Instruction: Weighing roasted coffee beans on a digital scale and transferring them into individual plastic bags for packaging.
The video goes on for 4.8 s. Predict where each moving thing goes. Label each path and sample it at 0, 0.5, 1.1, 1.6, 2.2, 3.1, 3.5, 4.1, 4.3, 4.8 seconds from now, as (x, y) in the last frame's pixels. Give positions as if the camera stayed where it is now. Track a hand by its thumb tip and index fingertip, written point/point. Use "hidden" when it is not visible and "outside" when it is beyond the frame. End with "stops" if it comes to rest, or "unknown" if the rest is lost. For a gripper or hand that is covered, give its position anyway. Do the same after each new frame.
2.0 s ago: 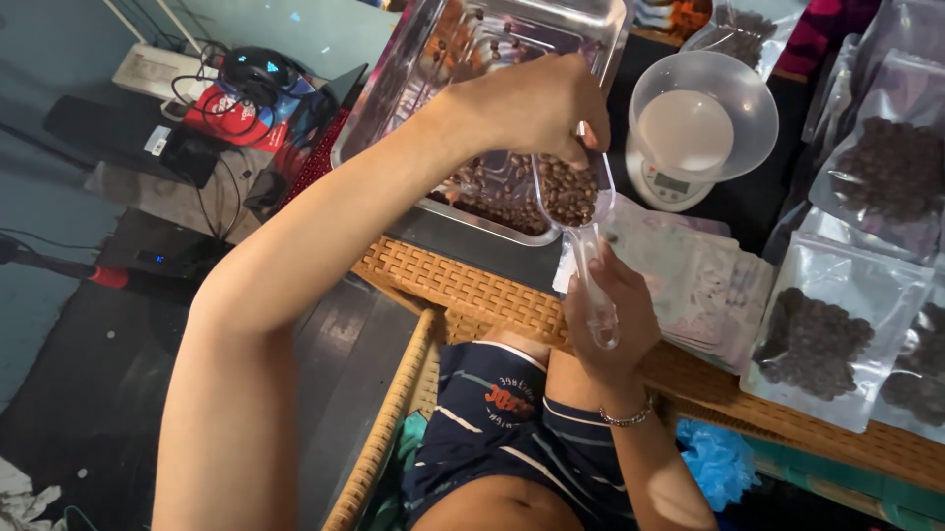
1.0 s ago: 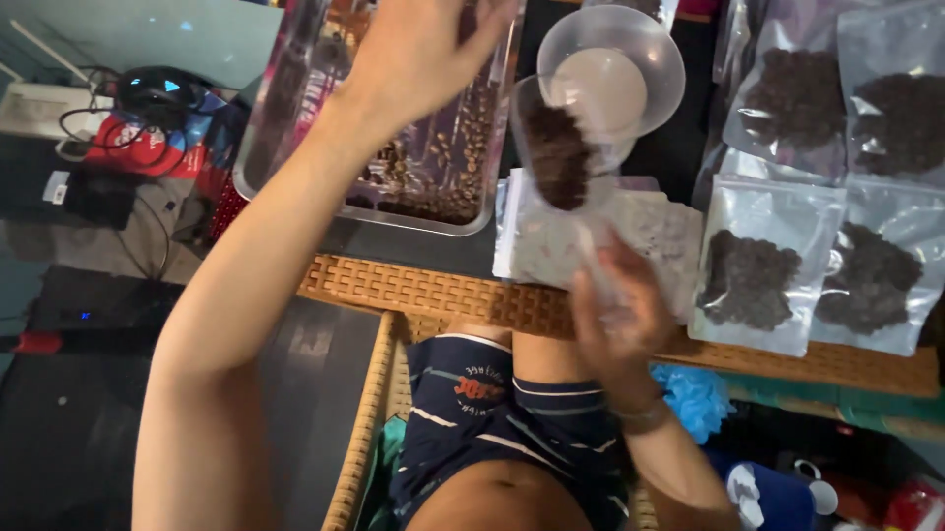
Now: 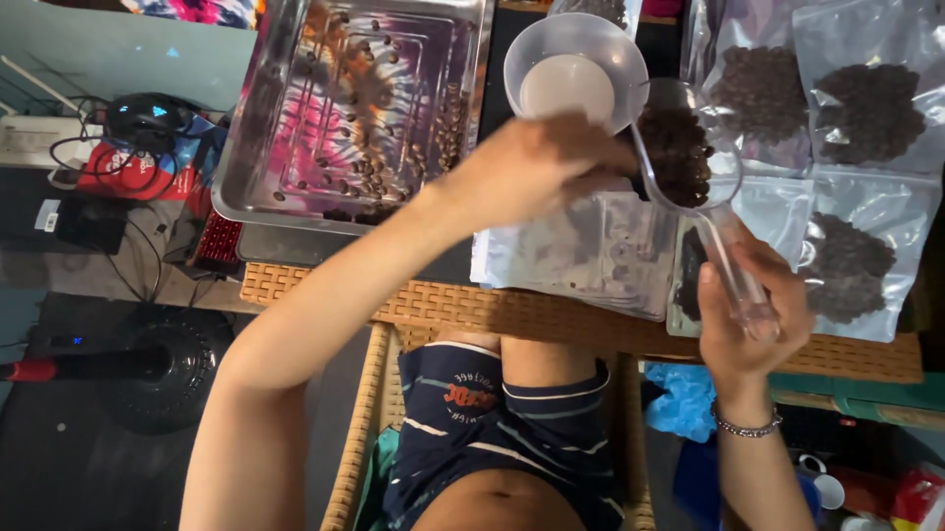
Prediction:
clear plastic scoop: (697, 174) (687, 136) (691, 73) (702, 78) (688, 79) (680, 70) (681, 72) (689, 71) (691, 81) (703, 78)
left hand: (626, 182)/(637, 171) (571, 72)/(594, 29) (522, 119)/(515, 75) (536, 114)/(527, 86) (521, 110)/(517, 61) (513, 102)/(505, 72) (510, 97)/(504, 72) (509, 99)/(504, 73) stops
right hand: (712, 271)/(743, 254) (733, 218)/(759, 201) (769, 98)/(797, 92) (781, 104)/(808, 98) (775, 105)/(800, 96) (783, 54)/(821, 47) (782, 57)/(827, 47) (784, 62)/(829, 52) (793, 66)/(836, 59) (809, 61)/(848, 61)

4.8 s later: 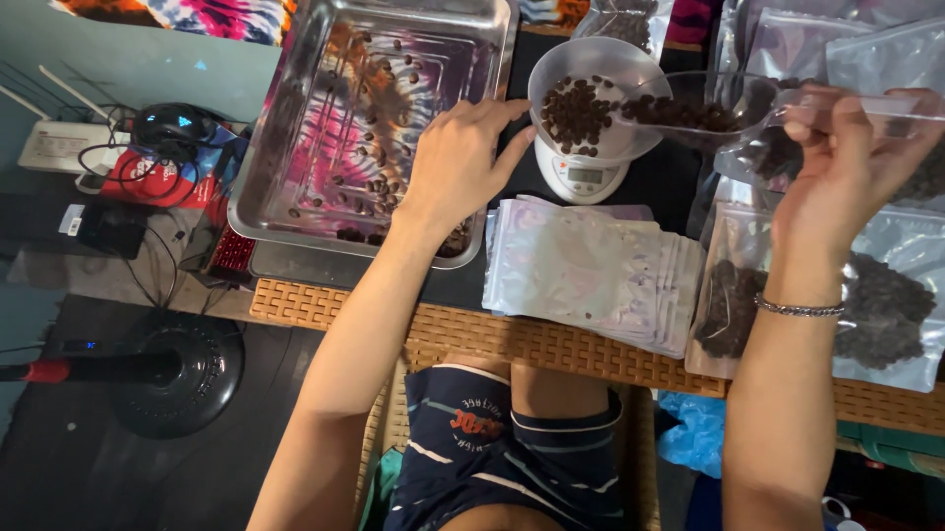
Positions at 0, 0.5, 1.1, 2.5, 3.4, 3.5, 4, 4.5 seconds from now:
clear plastic scoop: (731, 111) (741, 108) (712, 96) (753, 97) (641, 267) (634, 271) (635, 291) (612, 302)
left hand: (531, 133)/(525, 104) (532, 132)/(526, 105) (532, 134)/(527, 106) (529, 131)/(524, 107) (339, 70)/(351, 52) (363, 59)/(360, 40) (445, 151)/(458, 125) (430, 254)/(454, 180)
right hand: (845, 97)/(888, 98) (856, 103)/(900, 100) (801, 104)/(871, 85) (804, 96)/(885, 80) (712, 343)/(765, 358) (693, 348)/(753, 356) (688, 357)/(738, 365) (663, 364)/(706, 365)

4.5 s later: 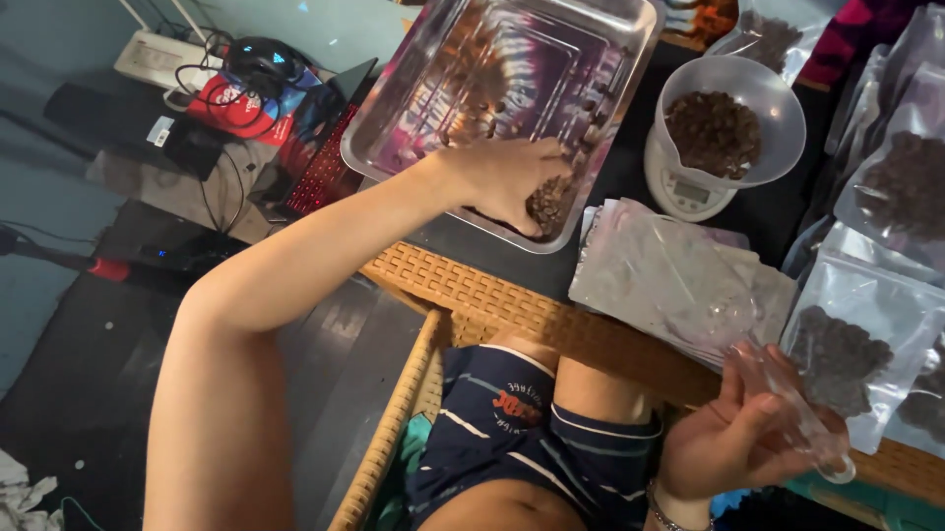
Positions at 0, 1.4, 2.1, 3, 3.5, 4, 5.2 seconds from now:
clear plastic scoop: (727, 322) (636, 262) (638, 280) (639, 270) (670, 274) (861, 166) (878, 147)
left hand: (536, 237)/(571, 170) (615, 238)/(626, 225) (528, 192)/(531, 144) (574, 182)/(583, 178) (670, 240)/(679, 226) (594, 209)/(602, 174) (648, 193)/(688, 146)
right hand: (776, 392)/(818, 403) (717, 307)/(734, 305) (721, 339)/(747, 324) (722, 331)/(742, 320) (760, 332)/(782, 327) outside outside

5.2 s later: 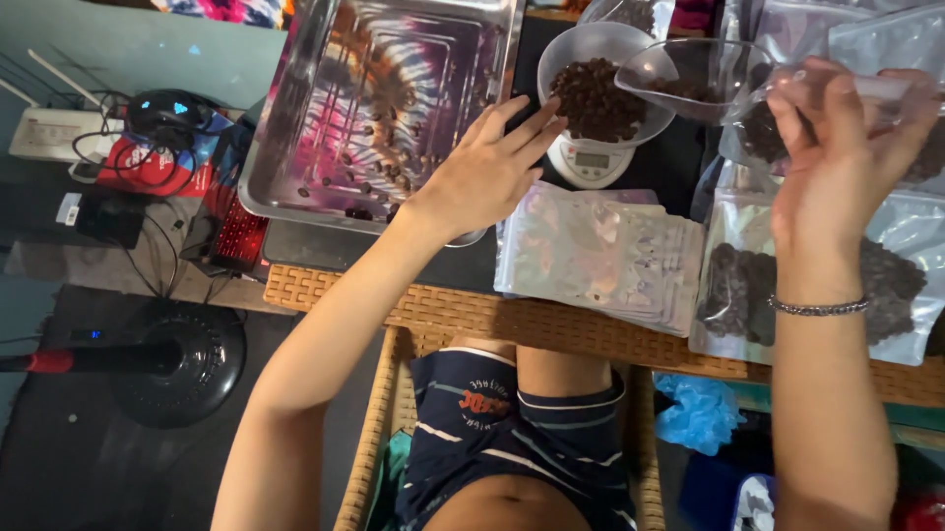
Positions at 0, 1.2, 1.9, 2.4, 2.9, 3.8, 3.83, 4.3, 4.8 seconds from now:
clear plastic scoop: (727, 83) (762, 71) (754, 68) (586, 140) (412, 131) (400, 133) stops
clear zip pouch: hidden (587, 251) (587, 251) (587, 251) (587, 251) (596, 256) (599, 255) (608, 261) (614, 238)
left hand: (539, 170)/(562, 116) (475, 171)/(472, 111) (473, 167)/(467, 108) (494, 180)/(490, 124) (390, 123)/(412, 100) (389, 94)/(358, 72) (390, 96)/(360, 67) (468, 198)/(480, 179) (563, 223)/(561, 170)
right hand: (839, 75)/(892, 77) (895, 44)/(863, 43) (895, 54)/(934, 40) (658, 203)/(683, 189) (454, 331)/(465, 258) (624, 271)/(662, 232) (627, 269)/(665, 230) (674, 232)/(691, 214) (693, 201)/(707, 205)

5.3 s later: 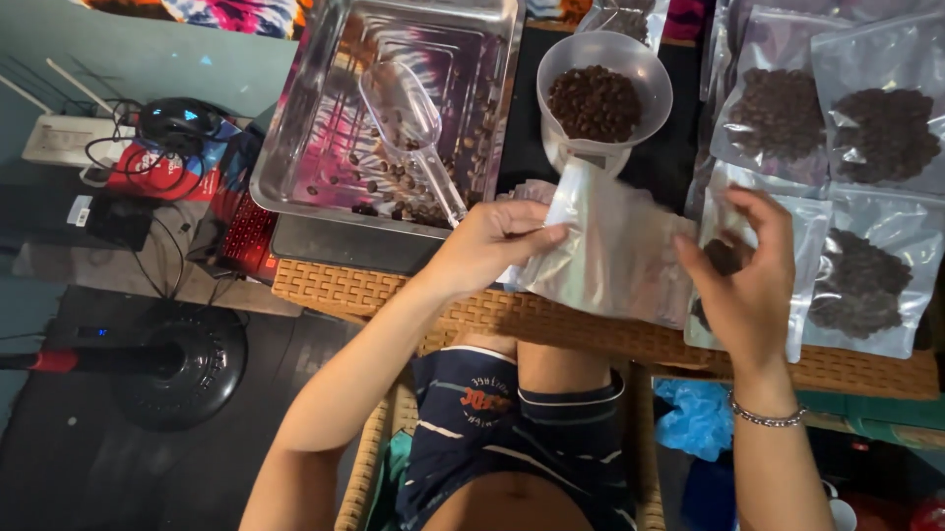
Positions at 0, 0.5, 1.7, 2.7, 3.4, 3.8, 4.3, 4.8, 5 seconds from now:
translucent plastic weighing bowl: (604, 91) (604, 91) (604, 91) (604, 91) (604, 91) (604, 91) (604, 91) (616, 77) (641, 71)
clear zip pouch: (605, 248) (610, 304) (614, 356) (585, 352) (574, 332) (587, 315) (590, 275) (596, 268) (596, 260)
left hand: (561, 238)/(576, 227) (582, 259)/(599, 256) (604, 324)/(600, 339) (608, 302)/(583, 322) (600, 279)/(625, 296) (607, 250)/(641, 258) (603, 218)/(651, 241) (575, 185)/(647, 208) (573, 186)/(644, 210)
right hand: (681, 242)/(725, 199) (633, 254)/(643, 228) (618, 307)/(618, 284) (612, 367)/(619, 350) (637, 290)/(615, 297) (626, 286)/(608, 273) (672, 95)/(696, 68) (666, 124)/(663, 106) (699, 122)/(699, 83)

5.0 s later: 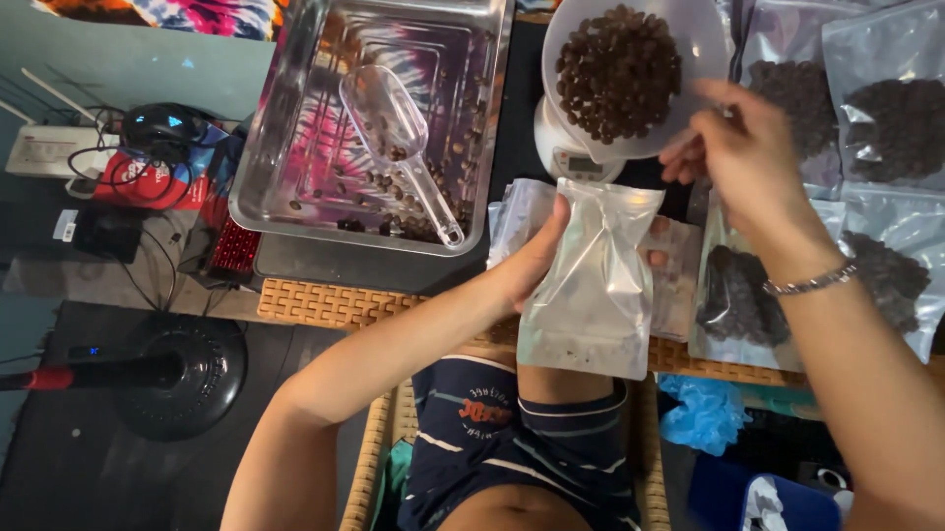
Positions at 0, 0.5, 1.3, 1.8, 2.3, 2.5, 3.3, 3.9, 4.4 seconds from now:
translucent plastic weighing bowl: (635, 71) (658, 95) (667, 100) (660, 101) (666, 101) (668, 101) (667, 109) (654, 132) (634, 64)
left hand: (565, 199)/(642, 219) (534, 190)/(602, 211) (495, 215)/(550, 230) (495, 224)/(546, 240) (491, 224)/(541, 241) (489, 227)/(538, 244) (503, 221)/(551, 242) (558, 192)/(614, 225) (572, 202)/(604, 208)
right hand: (699, 126)/(697, 83) (730, 146)/(727, 96) (749, 149)/(754, 91) (739, 158)/(746, 91) (751, 146)/(762, 91) (752, 148)/(768, 91) (751, 153)/(778, 98) (755, 173)/(791, 124) (707, 96)/(712, 44)

